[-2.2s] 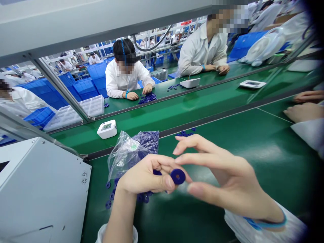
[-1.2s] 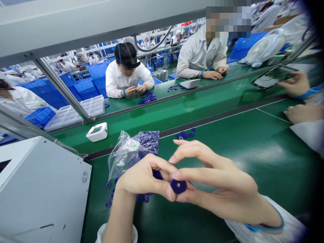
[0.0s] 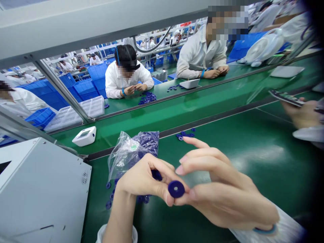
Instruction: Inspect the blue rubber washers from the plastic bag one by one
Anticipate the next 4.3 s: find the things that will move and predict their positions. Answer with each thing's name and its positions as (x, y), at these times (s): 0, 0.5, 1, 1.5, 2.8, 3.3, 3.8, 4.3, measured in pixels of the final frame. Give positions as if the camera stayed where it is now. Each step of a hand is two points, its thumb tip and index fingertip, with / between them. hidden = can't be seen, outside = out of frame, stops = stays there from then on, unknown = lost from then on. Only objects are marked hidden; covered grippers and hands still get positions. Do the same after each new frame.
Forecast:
left hand: (182, 198)/(179, 193) (142, 137)/(146, 146) (142, 136)/(147, 147) (148, 135)/(158, 150) (170, 179)/(188, 181) (172, 182)/(190, 181) (176, 183)/(180, 182) (169, 179)/(180, 179)
right hand: (179, 188)/(181, 198) (166, 169)/(163, 178) (154, 153)/(151, 153) (153, 161)/(153, 166) (182, 178)/(179, 178) (183, 175)/(175, 177) (182, 177)/(178, 178) (185, 178)/(182, 195)

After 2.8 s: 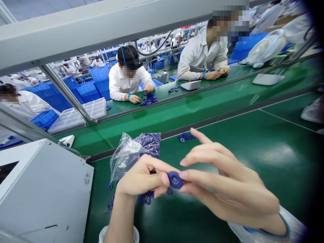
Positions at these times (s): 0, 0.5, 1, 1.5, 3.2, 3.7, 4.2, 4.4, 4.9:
blue rubber washer: (175, 180) (176, 181) (175, 180) (177, 181) (179, 191) (184, 193) (181, 195) (178, 183) (160, 158)
left hand: (172, 179)/(189, 182) (174, 182)/(191, 182) (177, 184)/(182, 183) (171, 180)/(182, 180) (182, 201)/(184, 186) (185, 195)/(186, 194) (185, 197)/(183, 192) (183, 187)/(180, 183) (140, 141)/(135, 144)
right hand: (184, 178)/(181, 178) (185, 176)/(177, 178) (184, 177)/(180, 179) (187, 179)/(184, 195) (190, 180)/(206, 212) unknown

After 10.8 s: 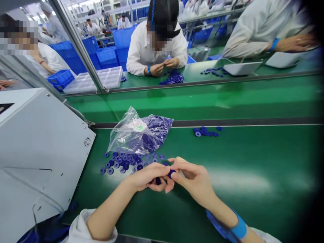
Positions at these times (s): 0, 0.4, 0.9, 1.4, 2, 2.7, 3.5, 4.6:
blue rubber washer: (172, 174) (169, 180) (170, 188) (172, 192) (172, 195) (173, 192) (198, 143) hidden
left hand: (173, 167)/(173, 183) (166, 177)/(171, 190) (168, 187)/(174, 194) (171, 193)/(175, 203) (171, 193)/(176, 207) (174, 188)/(172, 197) (163, 157)/(160, 161) (159, 158)/(165, 156)
right hand: (169, 173)/(167, 171) (174, 190)/(168, 174) (174, 192)/(168, 179) (176, 184)/(173, 193) (177, 187)/(176, 194) (170, 186)/(168, 186) (200, 138)/(198, 146) (162, 171)/(159, 167)

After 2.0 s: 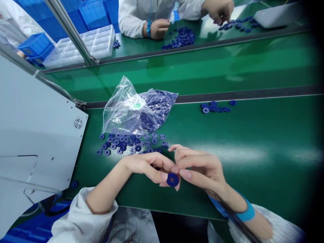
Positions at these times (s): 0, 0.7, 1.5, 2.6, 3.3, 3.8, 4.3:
blue rubber washer: (173, 180) (174, 175) (208, 119) hidden hidden hidden hidden
blue rubber washer: hidden hidden hidden (164, 150) (174, 148) (175, 172) (176, 178)
left hand: (172, 179)/(176, 190) (176, 173)/(173, 179) (163, 137)/(160, 141) (159, 138)/(166, 136) (174, 148)/(174, 154) (173, 178)/(181, 178) (173, 181)/(181, 182)
right hand: (179, 171)/(178, 178) (171, 169)/(168, 170) (211, 112)/(207, 122) (162, 152)/(159, 148) (170, 150)/(173, 157) (178, 190)/(170, 165) (181, 198)/(171, 173)

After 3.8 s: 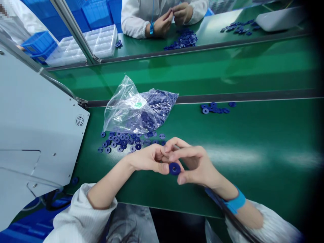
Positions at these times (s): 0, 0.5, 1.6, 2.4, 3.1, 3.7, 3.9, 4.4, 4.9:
blue rubber washer: (174, 169) (176, 174) (174, 186) (176, 177) (178, 179) (177, 179) (178, 170) (178, 156) hidden
left hand: (173, 174)/(180, 174) (172, 176)/(180, 178) (170, 185)/(175, 190) (174, 180)/(177, 181) (174, 183)/(183, 184) (175, 184)/(179, 184) (177, 174)/(180, 175) (181, 158)/(179, 162) (181, 161)/(175, 161)
right hand: (177, 185)/(169, 161) (180, 192)/(171, 169) (178, 206)/(172, 184) (179, 188)/(171, 171) (187, 197)/(174, 173) (185, 197)/(173, 173) (173, 176)/(170, 165) (181, 147)/(172, 154) (169, 142)/(161, 137)

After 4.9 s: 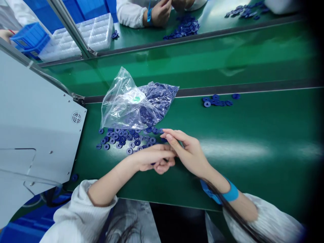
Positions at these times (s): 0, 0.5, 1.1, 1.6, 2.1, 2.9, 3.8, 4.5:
blue rubber washer: hidden (154, 153) (176, 141) (176, 157) (175, 160) (174, 149) (174, 147) (172, 145)
left hand: (181, 156)/(175, 156) (157, 129)/(171, 133) (173, 140)/(174, 146) (172, 155)/(172, 153) (173, 160)/(169, 158) (172, 149)/(166, 148) (173, 150)/(164, 146) (175, 147)/(164, 144)
right hand: (168, 137)/(160, 132) (153, 158)/(154, 155) (180, 136)/(175, 143) (178, 149)/(177, 158) (187, 163)/(177, 160) (180, 146)/(173, 152) (170, 151)/(170, 144) (179, 143)/(173, 147)

